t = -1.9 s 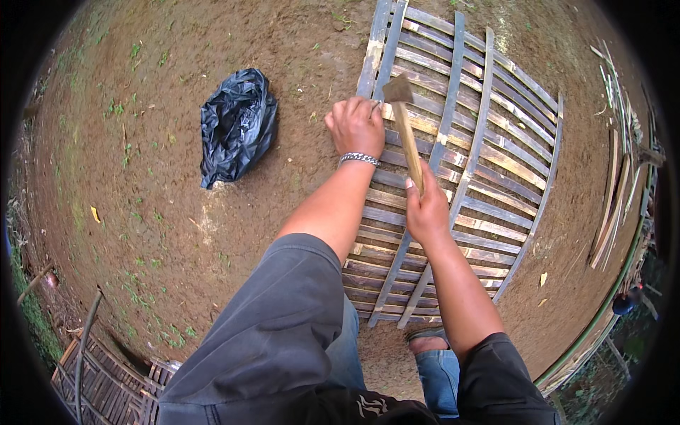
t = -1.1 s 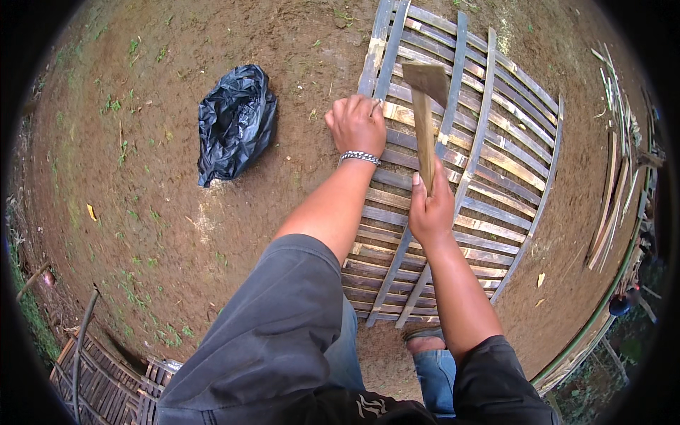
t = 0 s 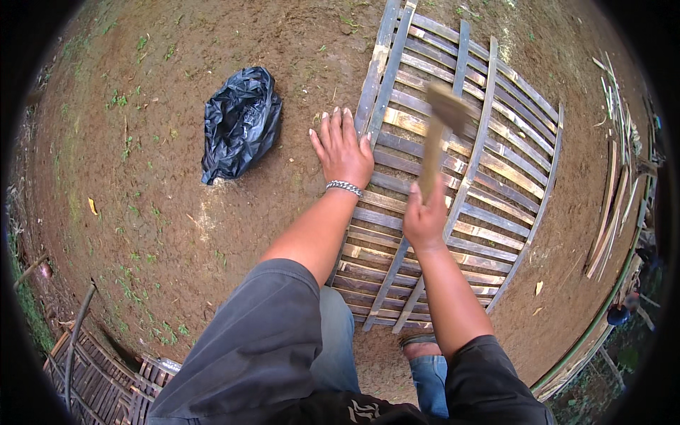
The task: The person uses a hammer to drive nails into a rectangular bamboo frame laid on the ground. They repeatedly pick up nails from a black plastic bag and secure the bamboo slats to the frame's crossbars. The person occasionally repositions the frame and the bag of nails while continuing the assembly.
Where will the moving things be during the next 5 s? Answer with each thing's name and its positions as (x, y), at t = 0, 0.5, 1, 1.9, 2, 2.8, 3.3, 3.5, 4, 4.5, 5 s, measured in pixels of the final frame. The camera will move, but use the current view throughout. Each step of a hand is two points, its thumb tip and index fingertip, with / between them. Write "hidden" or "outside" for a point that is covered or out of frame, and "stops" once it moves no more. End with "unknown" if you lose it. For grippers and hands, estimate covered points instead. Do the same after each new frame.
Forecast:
hatchet with wooden handle: (436, 138) (398, 132) (423, 120) (422, 108) (422, 107) (438, 108) (425, 123) (428, 115) (431, 115) (447, 104) (441, 111)
right hand: (411, 187)/(426, 164) (396, 179)/(410, 156) (421, 164)/(431, 148) (451, 144)/(450, 110) (451, 143)/(449, 110) (450, 143)/(445, 132) (451, 151)/(441, 144) (449, 148)/(438, 143) (448, 155)/(442, 142) (446, 157)/(449, 139) (437, 166)/(440, 150)

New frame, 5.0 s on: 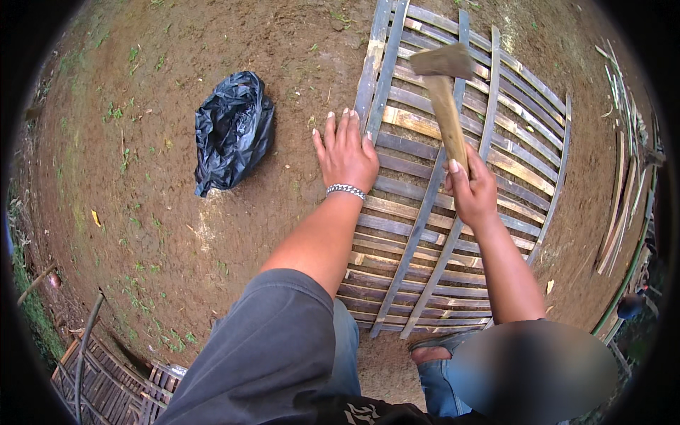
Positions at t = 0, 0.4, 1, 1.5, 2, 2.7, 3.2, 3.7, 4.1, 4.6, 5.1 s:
hatchet with wooden handle: (445, 108) (415, 137) (410, 137) (427, 141) (422, 138) (435, 144) (398, 155) (400, 145) (406, 140) (400, 161) (419, 133)
left hand: (364, 138)/(351, 115) (364, 138)/(350, 116) (365, 141)/(352, 118) (365, 139)/(353, 115) (364, 138)/(351, 114) (365, 139)/(352, 115) (328, 146)/(316, 125) (329, 148)/(319, 124) (333, 151)/(321, 127) (338, 142)/(328, 123) (350, 140)/(349, 130)
right hand: (443, 167)/(446, 150) (435, 179)/(438, 157) (414, 189)/(421, 171) (408, 191)/(420, 169) (413, 189)/(425, 167) (420, 196)/(436, 171) (440, 195)/(427, 159) (444, 181)/(428, 148) (448, 182)/(426, 151) (440, 194)/(430, 159) (423, 180)/(436, 155)

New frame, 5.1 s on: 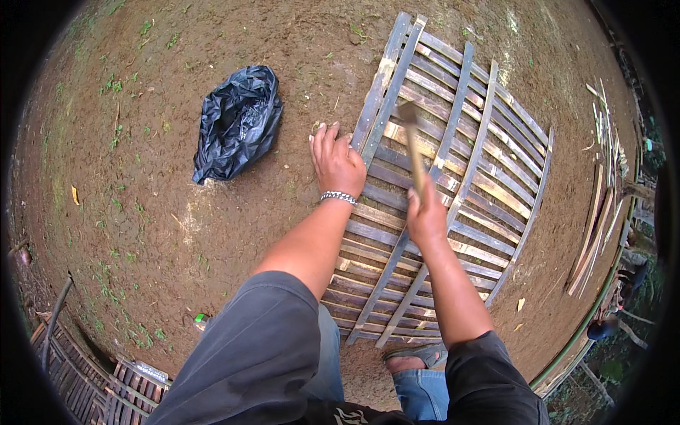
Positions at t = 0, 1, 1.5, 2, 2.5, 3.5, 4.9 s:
hatchet with wooden handle: (413, 149) (404, 149) (440, 233) (404, 318) (434, 272) (428, 256) (413, 145)
left hand: (346, 148)/(347, 139) (348, 148)/(348, 140) (298, 133)/(298, 122) (238, 130)/(237, 128) (303, 157)/(304, 157) (373, 229)/(371, 225) (383, 107)/(382, 103)
right hand: (412, 193)/(426, 170) (413, 194)/(421, 171) (431, 279)/(441, 262) (390, 351)/(396, 341) (402, 310)/(413, 293) (392, 297)/(408, 281) (408, 198)/(420, 175)

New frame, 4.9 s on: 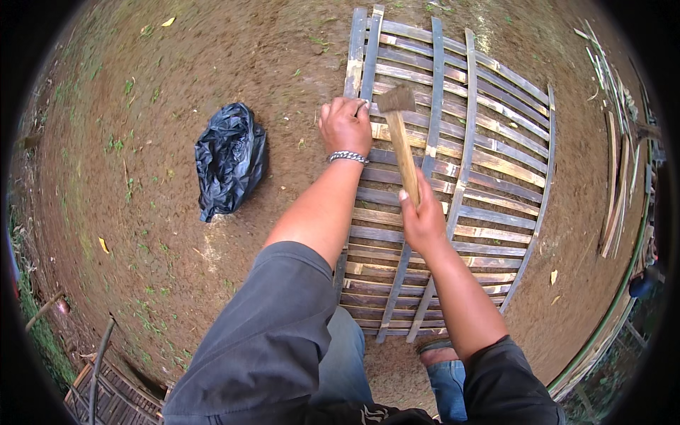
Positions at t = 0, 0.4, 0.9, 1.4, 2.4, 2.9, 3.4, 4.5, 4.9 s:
hatchet with wooden handle: (401, 140) (401, 120) (395, 124) (409, 118) (406, 122) (403, 115) (448, 126) (398, 137) (445, 281)
left hand: (365, 108)/(363, 104) (364, 108)/(362, 106) (364, 108)/(363, 107) (364, 108)/(363, 107) (358, 135)/(336, 111) (358, 131)/(336, 109) (357, 134)/(336, 112) (360, 132)/(339, 110) (284, 141)/(276, 132)
right hand: (405, 195)/(415, 169) (406, 175)/(415, 145) (409, 173)/(415, 144) (408, 171)/(415, 142) (408, 176)/(416, 147) (408, 169)/(419, 141) (397, 170)/(413, 145) (403, 190)/(414, 161) (432, 318)/(447, 297)

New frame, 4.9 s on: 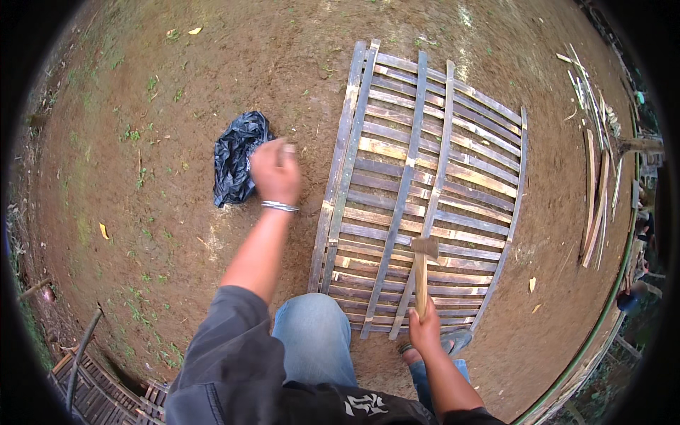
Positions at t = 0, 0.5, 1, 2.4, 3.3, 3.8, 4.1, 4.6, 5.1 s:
hatchet with wooden handle: (421, 276) (406, 288) (417, 266) (406, 275) (378, 124) (384, 114) (386, 111) (377, 115) (373, 119)
left hand: (285, 148)/(279, 140) (242, 162)/(240, 156) (333, 227)/(332, 222) (352, 105)/(350, 103) stops
right hand: (410, 310)/(423, 291) (395, 325)/(404, 309) (388, 303)/(398, 293) (381, 314)/(391, 305) (382, 166)/(390, 144) (386, 156)/(393, 133) stops

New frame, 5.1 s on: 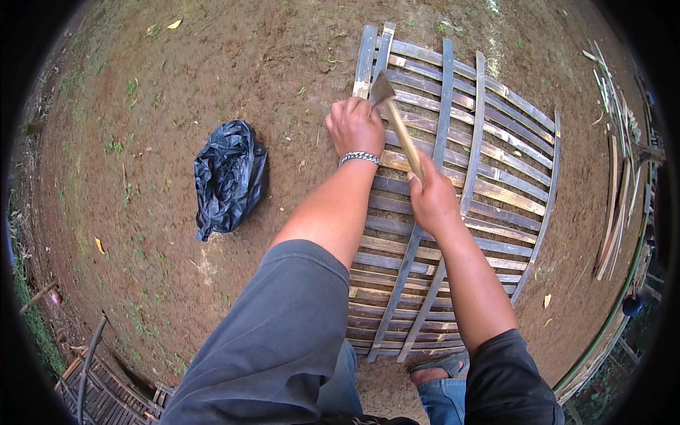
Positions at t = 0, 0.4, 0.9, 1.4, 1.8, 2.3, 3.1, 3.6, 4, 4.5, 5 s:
hatchet with wooden handle: (397, 125) (408, 113) (400, 120) (425, 118) (403, 130) (428, 99) (436, 141) stops
small metal nail: hidden hidden hidden hidden hidden hidden hidden hidden hidden (292, 128) (347, 163)
left hand: (374, 108)/(372, 106) (375, 109)/(372, 107) (375, 109)/(372, 107) (365, 117)/(352, 97) (354, 119)/(333, 99) (352, 118)/(332, 96) (356, 115)/(335, 94) (228, 173)/(226, 170) (229, 179)/(227, 173) (298, 121)/(299, 118) (347, 164)/(347, 157)
right hand: (415, 173)/(420, 144) (417, 171)/(426, 141) (414, 175)/(419, 146) (430, 178)/(439, 147) (418, 176)/(422, 146) (428, 164)/(442, 129) (417, 179)/(433, 161) (415, 178)/(430, 161) (411, 177)/(429, 161) stops

